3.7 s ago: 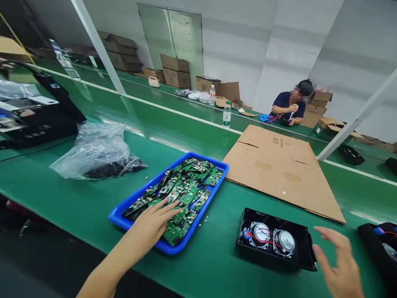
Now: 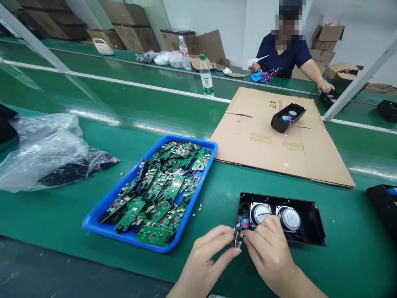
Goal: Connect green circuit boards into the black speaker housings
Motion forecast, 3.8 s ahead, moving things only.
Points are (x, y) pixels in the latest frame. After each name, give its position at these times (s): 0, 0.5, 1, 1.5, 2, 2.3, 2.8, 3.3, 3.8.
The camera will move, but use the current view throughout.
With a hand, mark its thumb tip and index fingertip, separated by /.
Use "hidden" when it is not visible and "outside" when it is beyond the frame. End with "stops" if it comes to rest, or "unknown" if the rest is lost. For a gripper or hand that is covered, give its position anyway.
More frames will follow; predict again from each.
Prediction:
black speaker housing: (281, 219) (277, 221) (276, 234) stops
green circuit board: (238, 236) (233, 243) (234, 243) (241, 245) (253, 242) (258, 244) (257, 243) (260, 248) (261, 250)
left hand: (240, 244)/(244, 251) (240, 248)/(235, 229) (239, 249)/(236, 232) (249, 250)/(244, 236) (256, 250)/(260, 235) (258, 250)/(266, 235) (257, 248)/(263, 233) (257, 253)/(267, 240) (258, 252)/(268, 240)
right hand: (249, 234)/(240, 238) (287, 239)/(288, 242) (273, 244)/(265, 235) (282, 238)/(274, 244) (275, 248)/(271, 250) (277, 248)/(270, 253) (286, 241)/(276, 240) (275, 247)/(265, 256) (275, 248)/(267, 257)

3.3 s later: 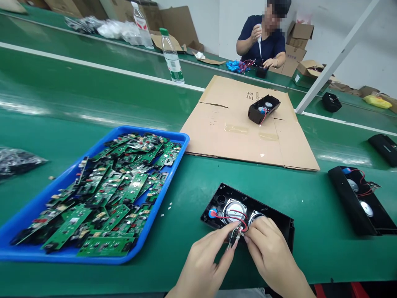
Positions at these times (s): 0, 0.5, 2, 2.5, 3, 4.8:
green circuit board: (234, 236) (235, 237) (233, 227) (236, 233) (231, 233) hidden
left hand: (231, 242)/(242, 227) (232, 240)/(242, 227) (231, 232)/(238, 224) stops
right hand: (249, 232)/(240, 242) (249, 233)/(242, 243) (251, 225)/(246, 233) (250, 227)/(246, 238) (247, 227)/(243, 238) (356, 202)/(362, 198)

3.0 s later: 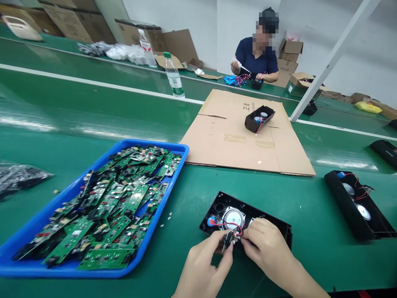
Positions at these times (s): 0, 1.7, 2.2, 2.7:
black speaker housing: (246, 227) (246, 227) (246, 227) (292, 220)
black speaker housing: (357, 204) (362, 204) (391, 198) (388, 202)
right hand: (244, 233)/(240, 245) (352, 205)/(357, 201) (369, 192)/(376, 187) (310, 240)/(305, 212)

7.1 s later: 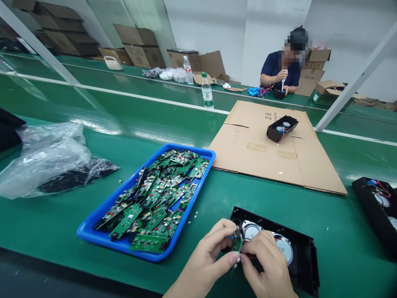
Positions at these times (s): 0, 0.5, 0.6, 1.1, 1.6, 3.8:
green circuit board: (238, 243) (229, 239) (228, 247) (230, 250) (238, 243) (239, 272)
left hand: (240, 253)/(245, 239) (230, 235)/(240, 228) (231, 235)/(243, 231) (233, 237)/(241, 234) (233, 245)/(241, 240) (241, 285)/(246, 263)
right hand: (247, 248)/(242, 260) (243, 252)/(237, 259) (243, 251)/(238, 256) (243, 257)/(237, 259) (243, 263)/(236, 261) (272, 243)/(266, 245)

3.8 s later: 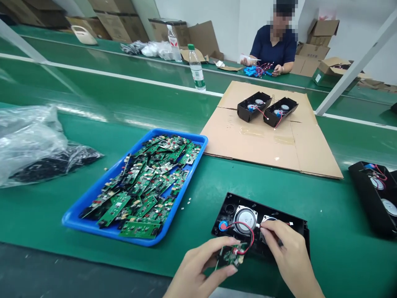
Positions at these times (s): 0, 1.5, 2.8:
green circuit board: (231, 256) (242, 232) (245, 236)
left hand: (233, 267)/(238, 247) (241, 239)/(244, 228) (246, 238)/(252, 228)
right hand: (265, 228)/(260, 230) (283, 229)/(283, 218) (260, 240)/(252, 239)

